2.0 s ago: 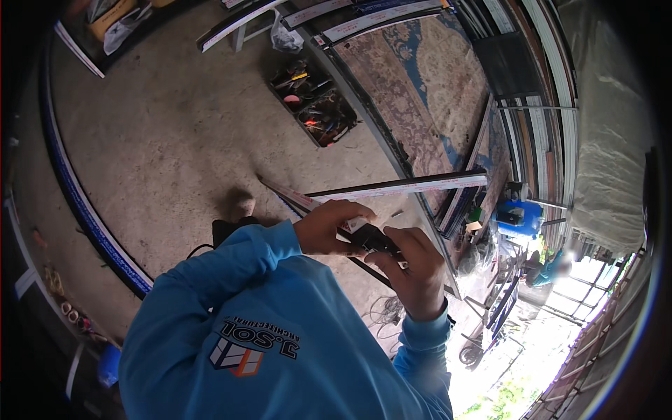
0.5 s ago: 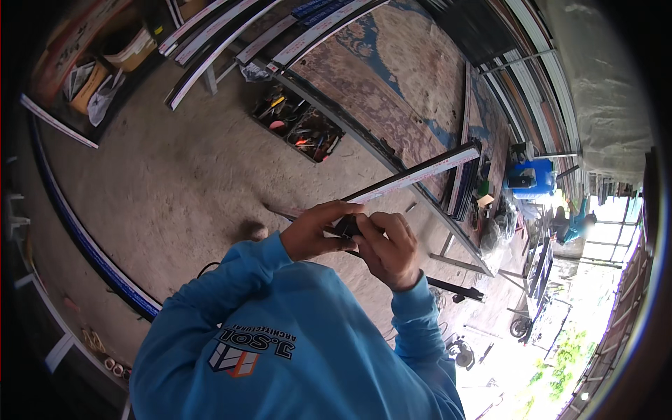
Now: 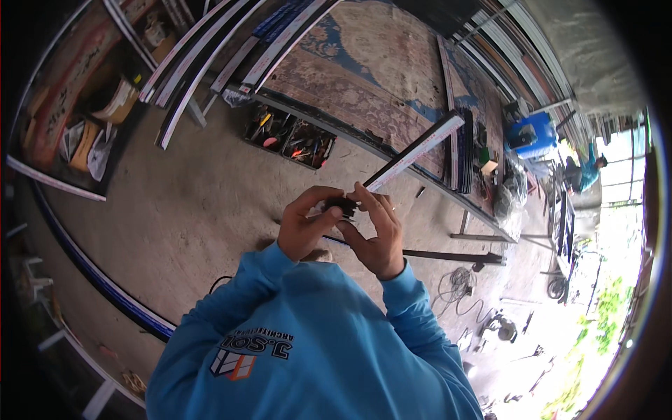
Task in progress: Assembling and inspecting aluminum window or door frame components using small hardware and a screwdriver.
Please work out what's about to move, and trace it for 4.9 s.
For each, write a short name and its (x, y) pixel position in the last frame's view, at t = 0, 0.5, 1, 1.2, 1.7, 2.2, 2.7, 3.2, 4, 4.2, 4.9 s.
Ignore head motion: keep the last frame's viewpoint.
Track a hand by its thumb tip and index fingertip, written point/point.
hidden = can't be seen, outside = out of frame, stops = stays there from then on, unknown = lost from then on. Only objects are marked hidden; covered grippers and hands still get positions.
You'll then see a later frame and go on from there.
U-shaped black aluminum frame: (338, 237) (362, 247) (354, 245) (353, 245) (352, 246) (354, 247) (356, 244) (348, 241) (359, 240) (351, 233) (347, 234)
left hand: (337, 213)/(342, 197) (327, 210)/(333, 194) (309, 208)/(317, 197) (307, 207)/(317, 195) (316, 204)/(322, 200) (307, 206)/(319, 196) (308, 228)/(320, 191) (332, 217)/(316, 176) (316, 137)/(302, 118) (314, 116)/(302, 100) (320, 124)/(312, 121)
right hand: (342, 224)/(352, 191) (337, 221)/(347, 198) (327, 228)/(335, 203) (327, 232)/(337, 202) (322, 233)/(342, 200) (327, 233)/(342, 206) (330, 236)/(347, 203) (416, 271)/(427, 253) (457, 210)/(469, 205) (450, 203)/(463, 199) (449, 177)/(458, 176)

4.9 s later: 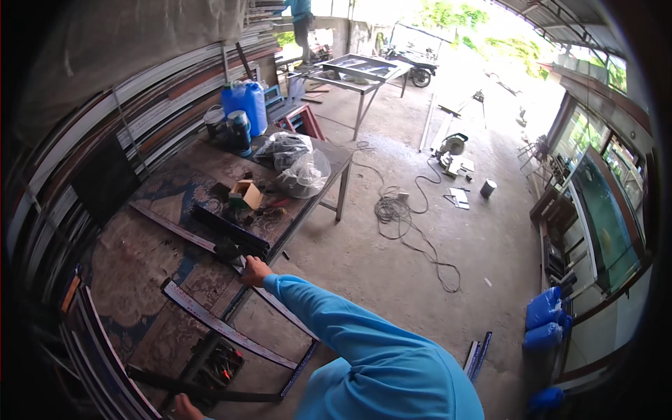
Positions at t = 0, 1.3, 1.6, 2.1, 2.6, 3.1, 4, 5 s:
black aluminum rail with blue film: (233, 226) (239, 227) (241, 212) (244, 219) (235, 229) stops
black aluminum rail with blue film: hidden (234, 230) (234, 230) (234, 230) (234, 230) (231, 229) (220, 217) (189, 359)
left hand: (182, 392)/(181, 393) (313, 376)/(310, 381) (301, 354)/(296, 359) (309, 350)/(301, 354) (322, 356)/(315, 360) (319, 357)/(312, 362) (242, 216)/(232, 221) (182, 353)/(181, 343)
right hand: (243, 278)/(247, 262) (265, 241)/(267, 244) (260, 214)/(258, 220) (263, 223)/(261, 227) (260, 247)/(256, 239) (261, 250)/(262, 248) (301, 249)/(291, 247) (289, 344)/(282, 345)

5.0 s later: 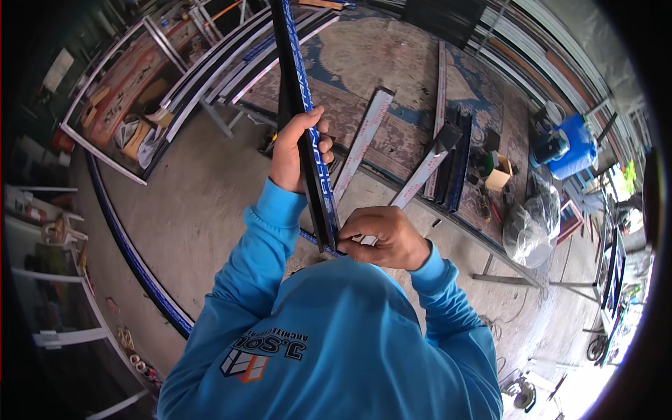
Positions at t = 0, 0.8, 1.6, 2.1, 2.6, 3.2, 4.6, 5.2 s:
black aluminum rail with blue film: (304, 121) (338, 122) (353, 136) (368, 149) (374, 160) (347, 124) (345, 159) (353, 162)
left hand: (310, 113)/(323, 111) (346, 115)/(352, 113) (360, 121)/(356, 114) (370, 132)/(369, 130) (388, 141)/(389, 141) (345, 94)/(359, 103) (332, 135)/(338, 135) (336, 144)/(344, 139)
right hand: (348, 247)/(346, 237) (362, 233)/(360, 228) (383, 248)/(383, 242) (381, 258)/(383, 250) (382, 216)/(377, 217) (380, 216)/(373, 216) (435, 169)/(432, 160) (434, 174)/(426, 170)

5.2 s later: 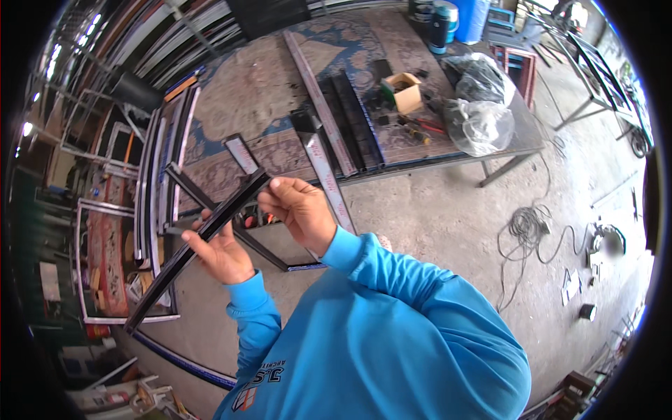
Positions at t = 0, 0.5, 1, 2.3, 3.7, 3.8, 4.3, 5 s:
U-shaped black aluminum frame: (307, 267) (307, 267) (307, 267) (307, 267) (298, 264) (293, 269) (291, 286) (298, 290)
black aluminum rail with blue film: (205, 236) (214, 226) (208, 228) (206, 177) (237, 167) (228, 182) (173, 238) (170, 305)
left hand: (185, 236)/(198, 222) (199, 224)/(210, 209) (190, 228)/(207, 213) (246, 188)/(252, 185) (170, 198)/(164, 199) (164, 217)/(159, 216) (158, 248)/(156, 244) (145, 281)/(154, 271)
right hand: (279, 183)/(273, 185) (293, 183)/(289, 182) (282, 175)/(274, 184) (281, 213)/(268, 186) (337, 188)/(317, 172) (324, 206)/(306, 191) (236, 250)/(222, 236) (234, 273)/(216, 267)

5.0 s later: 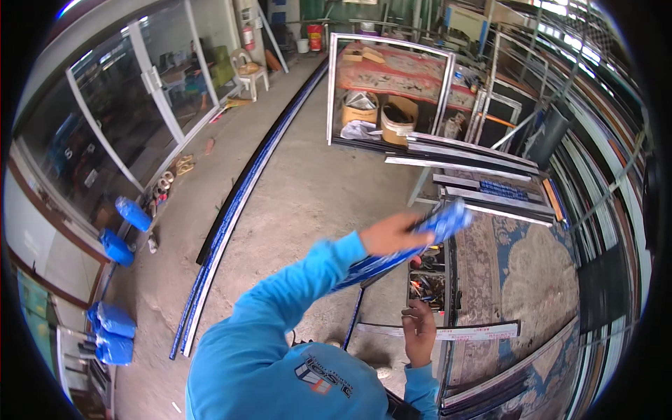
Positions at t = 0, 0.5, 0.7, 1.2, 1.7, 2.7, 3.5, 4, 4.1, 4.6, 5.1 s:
black aluminum rail with blue film: (394, 250) (383, 312) (380, 311) (385, 311) (276, 306) (393, 312) (389, 303) (398, 300) (401, 298) (407, 296) (359, 304)
left hand: (434, 235)/(435, 236) (384, 323)/(380, 315) (378, 322)/(375, 315) (381, 323)/(375, 316) (391, 322)/(387, 314) (392, 323)/(386, 312) (383, 314)/(382, 303) (391, 313)/(390, 301) (396, 310)/(394, 300) (406, 307)/(403, 293) (387, 285)/(376, 301)
right hand: (405, 323)/(416, 303) (412, 312)/(415, 311) (407, 309)/(409, 309) (414, 310)/(411, 308) (426, 311)/(422, 311) (423, 313)/(423, 309) (420, 309)/(411, 309) (422, 309)/(418, 307) (427, 306)/(423, 304) (426, 305)/(418, 309) (408, 312)/(399, 309)

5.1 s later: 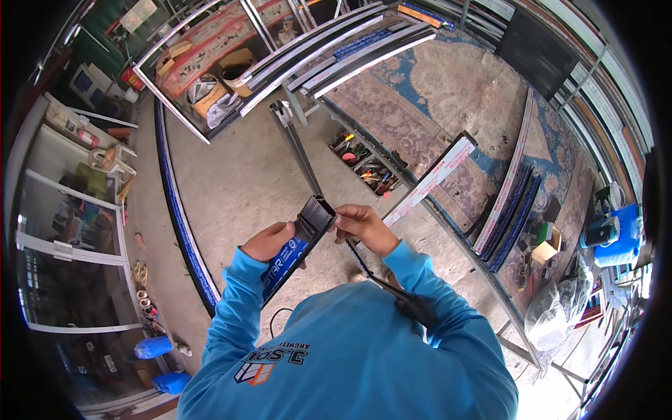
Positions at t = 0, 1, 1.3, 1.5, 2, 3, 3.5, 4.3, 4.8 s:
U-shaped black aluminum frame: (358, 257) (358, 257) (358, 257) (358, 257) (358, 257) (358, 257) (358, 257) (329, 252) (320, 257)
black aluminum rail with blue film: (291, 252) (302, 254) (304, 252) (302, 246) (300, 245) (311, 236) (270, 185) (337, 165) (340, 169)
left hand: (292, 217)/(306, 234) (307, 229)/(316, 250) (308, 225)/(317, 247) (302, 218)/(315, 241) (301, 219)/(303, 232) (306, 210)/(322, 215) (222, 144)/(256, 133) (264, 105)/(282, 106) (261, 105)/(291, 106)
right hand: (337, 218)/(330, 222) (332, 218)/(324, 217) (336, 214)/(327, 210) (338, 206)/(334, 199) (340, 214)/(334, 218) (343, 218)/(331, 225) (314, 260)/(309, 219) (379, 223)/(380, 191) (388, 236)/(388, 201)

